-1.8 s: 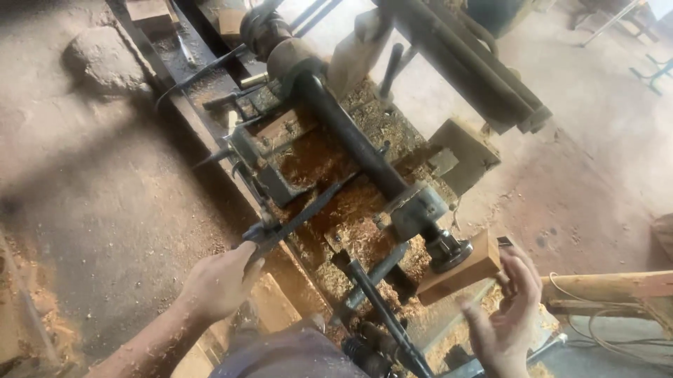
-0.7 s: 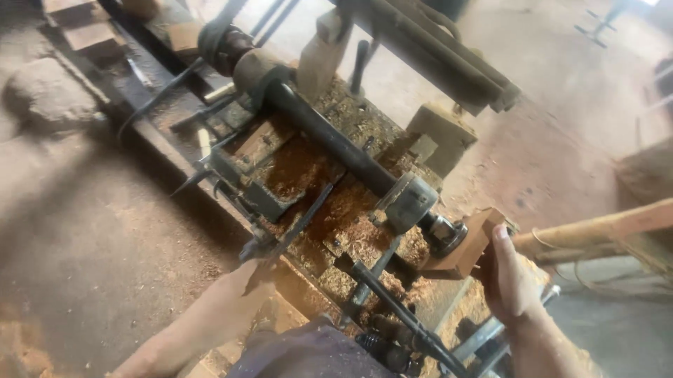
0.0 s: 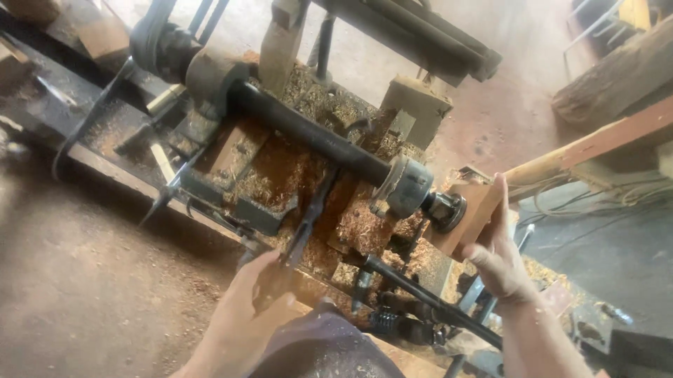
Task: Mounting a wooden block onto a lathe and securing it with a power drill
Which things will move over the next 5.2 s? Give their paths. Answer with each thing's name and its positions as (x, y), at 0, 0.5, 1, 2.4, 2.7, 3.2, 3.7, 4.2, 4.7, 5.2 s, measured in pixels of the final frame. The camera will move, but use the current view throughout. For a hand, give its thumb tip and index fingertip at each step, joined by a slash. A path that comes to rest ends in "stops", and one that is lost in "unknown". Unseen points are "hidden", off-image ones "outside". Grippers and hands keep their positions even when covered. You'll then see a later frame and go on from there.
square wooden block: (470, 217) (467, 215) (466, 214) (479, 218) (490, 214) (481, 219) (480, 215) (481, 218) (474, 220) (475, 220)
small metal wrench: (181, 173) (181, 173) (181, 173) (426, 241) hidden hidden hidden (433, 231) stops
black rubber belt loop: (314, 208) (355, 200) stops
left hand: (295, 298)/(275, 252) (248, 290)/(261, 293) (175, 208)/(145, 183) (433, 270)/(433, 273) (468, 250)/(461, 257) (483, 205)/(470, 220) (488, 224)/(472, 234) (441, 258)/(435, 258) (486, 206)/(462, 231) (455, 262)/(443, 263)

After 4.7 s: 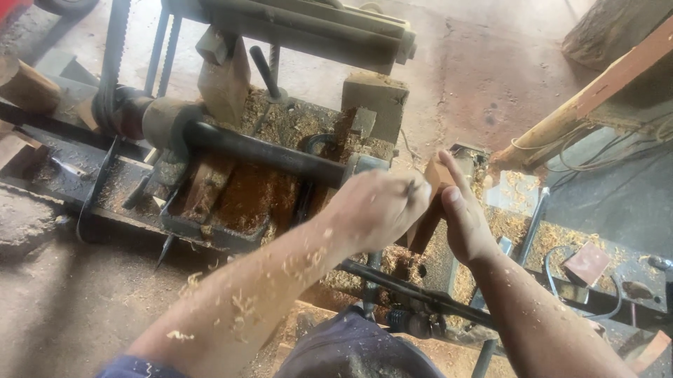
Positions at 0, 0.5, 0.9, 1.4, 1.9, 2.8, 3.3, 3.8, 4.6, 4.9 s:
small metal wrench: (405, 220) (407, 221) (386, 226) (391, 232) (397, 238) (394, 199) (378, 194) (376, 194) (375, 197) (372, 200)
left hand: (424, 186)/(410, 216) (410, 249)/(404, 252) (400, 224)/(403, 226) (436, 171)/(421, 202) (407, 250)/(409, 236) (403, 208)/(408, 208) (405, 202)/(406, 207) (408, 201)/(407, 208) (406, 206)/(408, 211) (400, 210)/(404, 218)
right hand: (448, 184)/(445, 150) (447, 177)/(440, 147) (446, 175)/(439, 144) (449, 179)/(447, 146) (452, 178)/(442, 148) (447, 182)/(443, 146) (445, 178)/(441, 147) (434, 188)/(427, 151) (450, 188)/(437, 156) (451, 194)/(439, 156)

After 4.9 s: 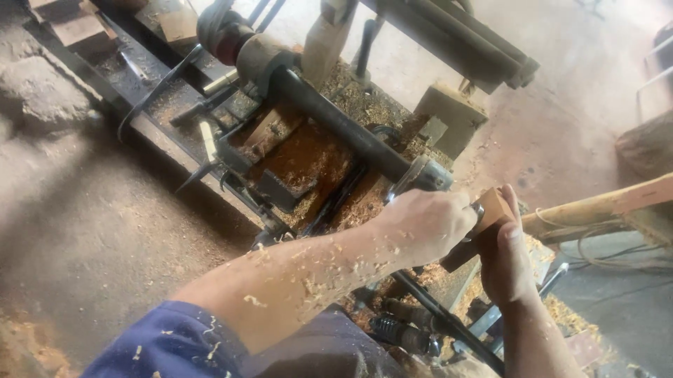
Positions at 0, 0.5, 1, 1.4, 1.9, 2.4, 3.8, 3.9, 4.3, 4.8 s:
small metal wrench: (431, 204) (428, 223) hidden hidden hidden hidden hidden hidden (434, 251) (437, 259)
left hand: (457, 223)/(456, 232) (432, 209)/(412, 227) (434, 246)/(432, 261) (436, 259)/(435, 256) (454, 261)/(435, 267) (460, 255)/(440, 261) (450, 254)/(453, 250) (447, 257)/(454, 250) (443, 254)/(452, 238) (449, 257)/(446, 259)
right hand: (510, 227)/(502, 189) (547, 221)/(488, 199) (526, 215)/(476, 199) (505, 234)/(509, 189) (486, 211)/(443, 217) (488, 207)/(455, 219) (505, 225)/(500, 209) (486, 221)/(483, 200) (487, 247)/(506, 193) (489, 247)/(520, 195)

